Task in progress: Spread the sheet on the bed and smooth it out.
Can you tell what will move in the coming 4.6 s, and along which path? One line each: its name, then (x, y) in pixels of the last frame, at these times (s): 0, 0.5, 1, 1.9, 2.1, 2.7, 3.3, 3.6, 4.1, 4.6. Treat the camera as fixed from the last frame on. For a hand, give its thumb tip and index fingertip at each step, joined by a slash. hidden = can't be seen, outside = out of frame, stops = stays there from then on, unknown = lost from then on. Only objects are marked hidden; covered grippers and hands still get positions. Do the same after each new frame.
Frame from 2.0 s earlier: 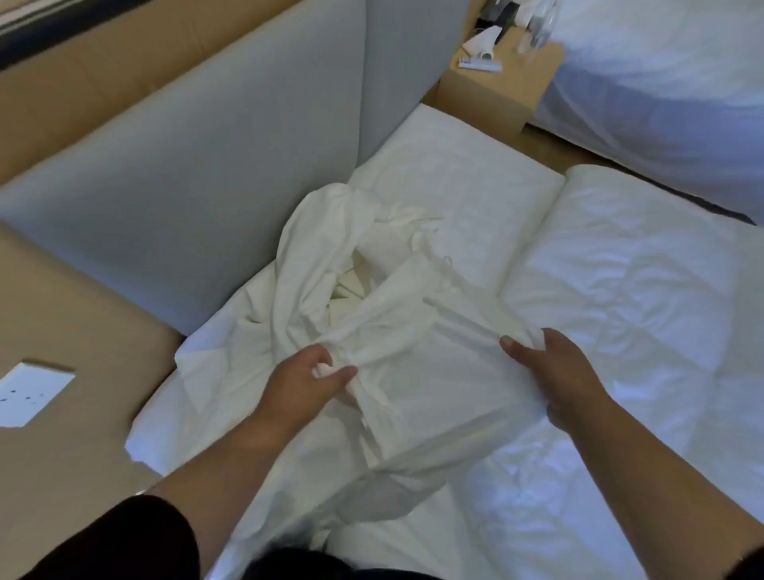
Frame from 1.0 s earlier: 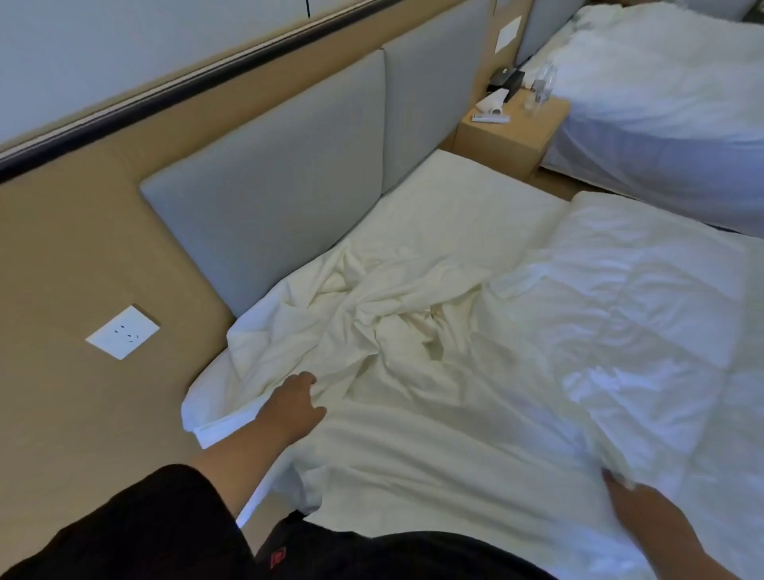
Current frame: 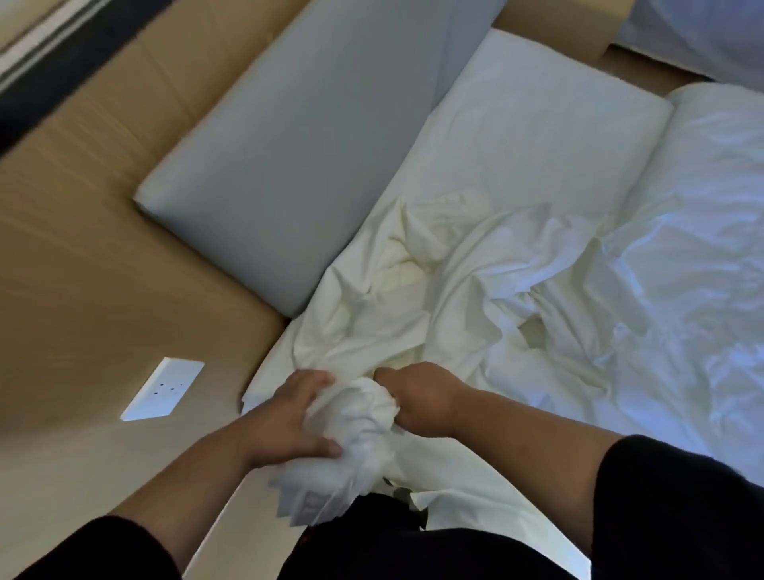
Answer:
white sheet: (466, 335) (492, 316) (539, 252) (570, 286) (612, 314) (725, 554) outside outside (535, 438) (504, 417)
left hand: (345, 450)/(340, 385) (379, 210)/(365, 210) (434, 252)/(409, 244) (521, 362)/(530, 356) (540, 372)/(539, 388) (553, 303)/(540, 299) outside outside (415, 307)/(411, 292) (438, 335)/(414, 328)
right hand: (382, 409)/(379, 389) (515, 187)/(511, 176) (485, 312)/(517, 286) (506, 354)/(505, 339) (556, 433)/(540, 414) outside outside outside outside outside

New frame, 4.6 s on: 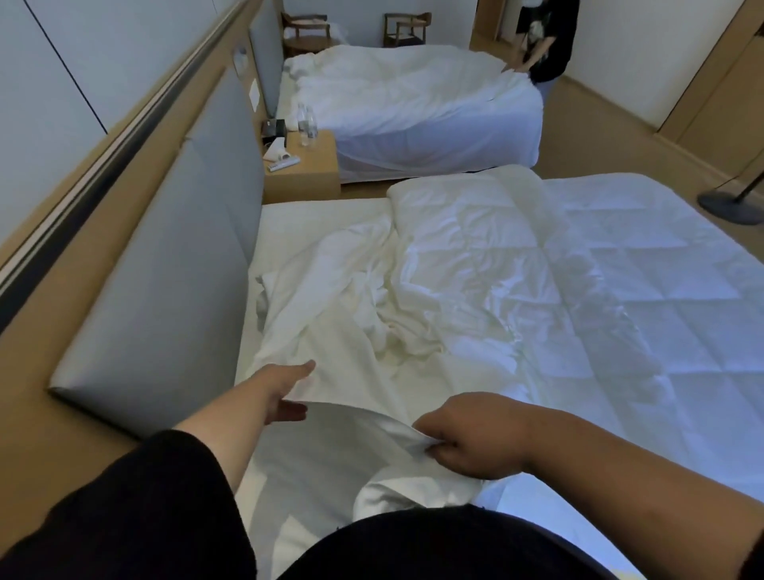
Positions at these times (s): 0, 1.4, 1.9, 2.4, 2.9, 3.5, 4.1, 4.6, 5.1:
white sheet: (358, 371) (471, 404) (412, 374) (339, 399) (347, 383) (325, 354) (310, 282) (356, 336) (371, 325)
left hand: (312, 369)/(299, 380) outside (347, 456)/(347, 466) (117, 516)/(95, 547) (302, 372)/(276, 358) (218, 305)/(208, 312) (163, 197)/(152, 178) (352, 385)/(352, 383) (443, 370)/(436, 374)
right hand: (430, 445)/(442, 448) (408, 378)/(417, 378) (418, 505)/(413, 503) (422, 436)/(406, 438) (376, 350)/(393, 342) (373, 276)/(380, 281) (359, 210)/(355, 183) (478, 357)/(501, 333) (494, 367)/(492, 367)

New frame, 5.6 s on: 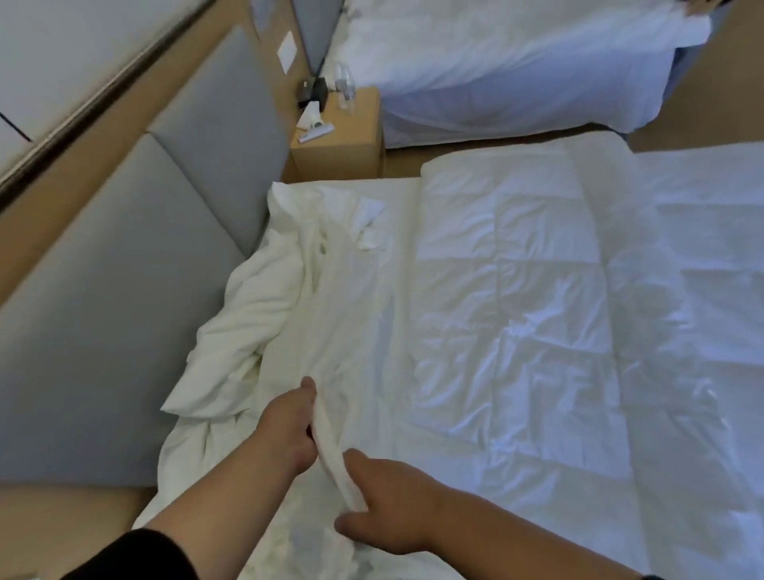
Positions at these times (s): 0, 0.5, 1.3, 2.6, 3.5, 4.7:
white sheet: (298, 359) (218, 428) outside outside outside (172, 556)
left hand: (315, 379)/(329, 394) (193, 512)/(198, 470) (128, 575)/(142, 517) outside outside outside
right hand: (335, 520)/(344, 482) (235, 542)/(214, 503) outside outside outside outside

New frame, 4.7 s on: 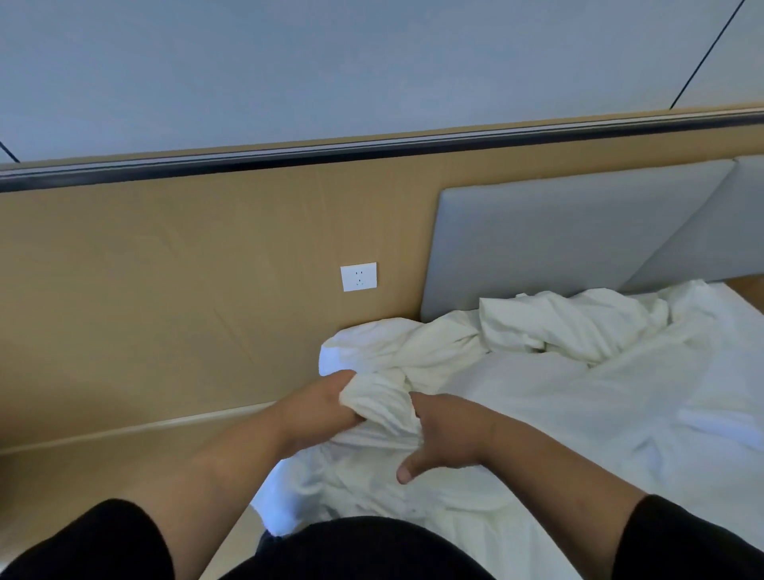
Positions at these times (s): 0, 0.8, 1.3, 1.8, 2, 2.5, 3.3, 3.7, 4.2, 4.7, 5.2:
white sheet: (501, 389) (535, 400) (531, 403) (531, 400) (536, 403) (543, 401) (527, 402) (529, 401) (539, 393) (534, 390) (512, 386)
left hand: (382, 413)/(383, 397) (407, 418)/(416, 402) (378, 440)/(395, 446) (386, 443)/(392, 457) (413, 482)/(407, 453) (416, 449)/(423, 430) (404, 510)/(406, 472) (413, 483)/(415, 469) (409, 448)/(417, 358) (400, 438)/(415, 433) (391, 498)/(386, 462)
right hand: (392, 473)/(393, 424) (419, 467)/(423, 422) (416, 491)/(431, 458) (423, 498)/(433, 462) (438, 456)/(446, 461) (449, 458)/(444, 454) (449, 518)/(448, 479) (435, 514)/(425, 470) (444, 407)/(446, 415) (467, 442)/(459, 425) (447, 500)/(436, 464)

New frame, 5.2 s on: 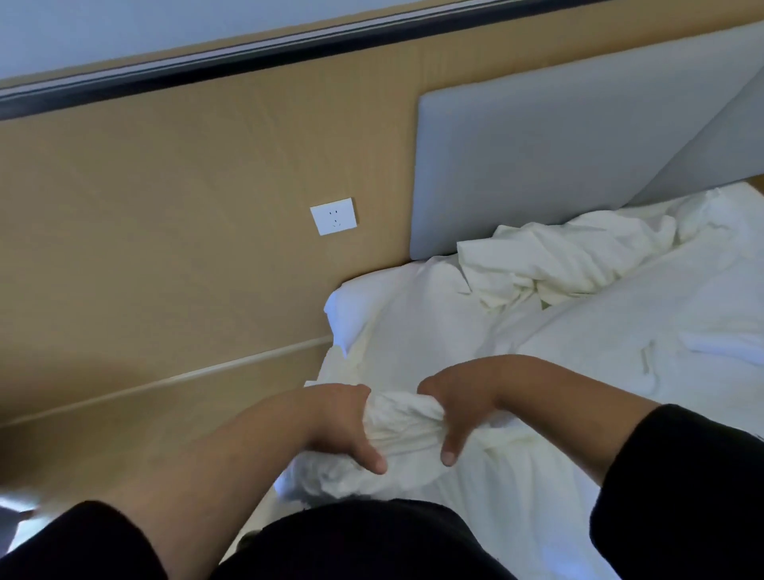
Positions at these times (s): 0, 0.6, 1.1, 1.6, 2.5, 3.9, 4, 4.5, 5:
white sheet: (513, 335) (513, 347) (512, 357) (518, 362) (534, 358) (583, 380) (574, 380) (553, 375) (524, 372)
left hand: (383, 470)/(377, 426) (380, 450)/(369, 410) (405, 462)/(397, 416) (411, 430)/(402, 411) (395, 451)/(425, 412) (483, 481)/(490, 466) (465, 462)/(460, 431) (416, 361)/(410, 356) (452, 495)/(450, 446)
right hand: (445, 464)/(432, 424) (442, 429)/(440, 410) (453, 431)/(444, 412) (452, 464)/(440, 417) (456, 465)/(442, 424) (584, 494)/(581, 477) (572, 521)/(558, 491) (513, 351)/(514, 341) (466, 456)/(450, 427)

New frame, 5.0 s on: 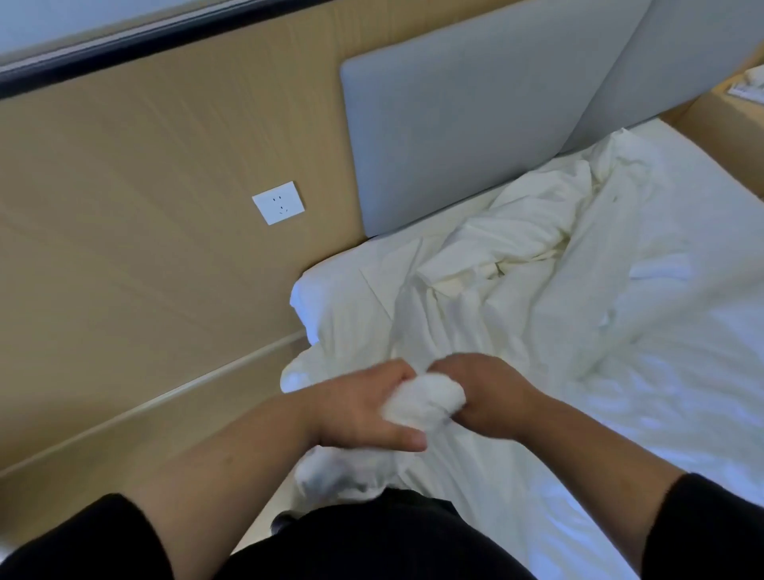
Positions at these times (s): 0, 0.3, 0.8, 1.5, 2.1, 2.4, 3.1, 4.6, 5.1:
white sheet: (477, 311) (461, 328) (470, 345) (456, 268) (475, 286) (452, 255) (499, 285) (468, 347) (514, 450)
left hand: (426, 431)/(419, 391) (400, 391)/(402, 419) (418, 357)/(418, 369) (294, 253)/(299, 254) (227, 186)/(246, 182) (103, 157)/(117, 144) (389, 301)/(391, 291) (419, 473)/(418, 462) outside/(456, 564)
right hand: (439, 401)/(421, 379) (461, 450)/(442, 442) (461, 449)/(452, 444) (452, 394)/(443, 349) (487, 392)/(467, 373) (471, 344)/(456, 324) (419, 329)/(409, 295) outside outside

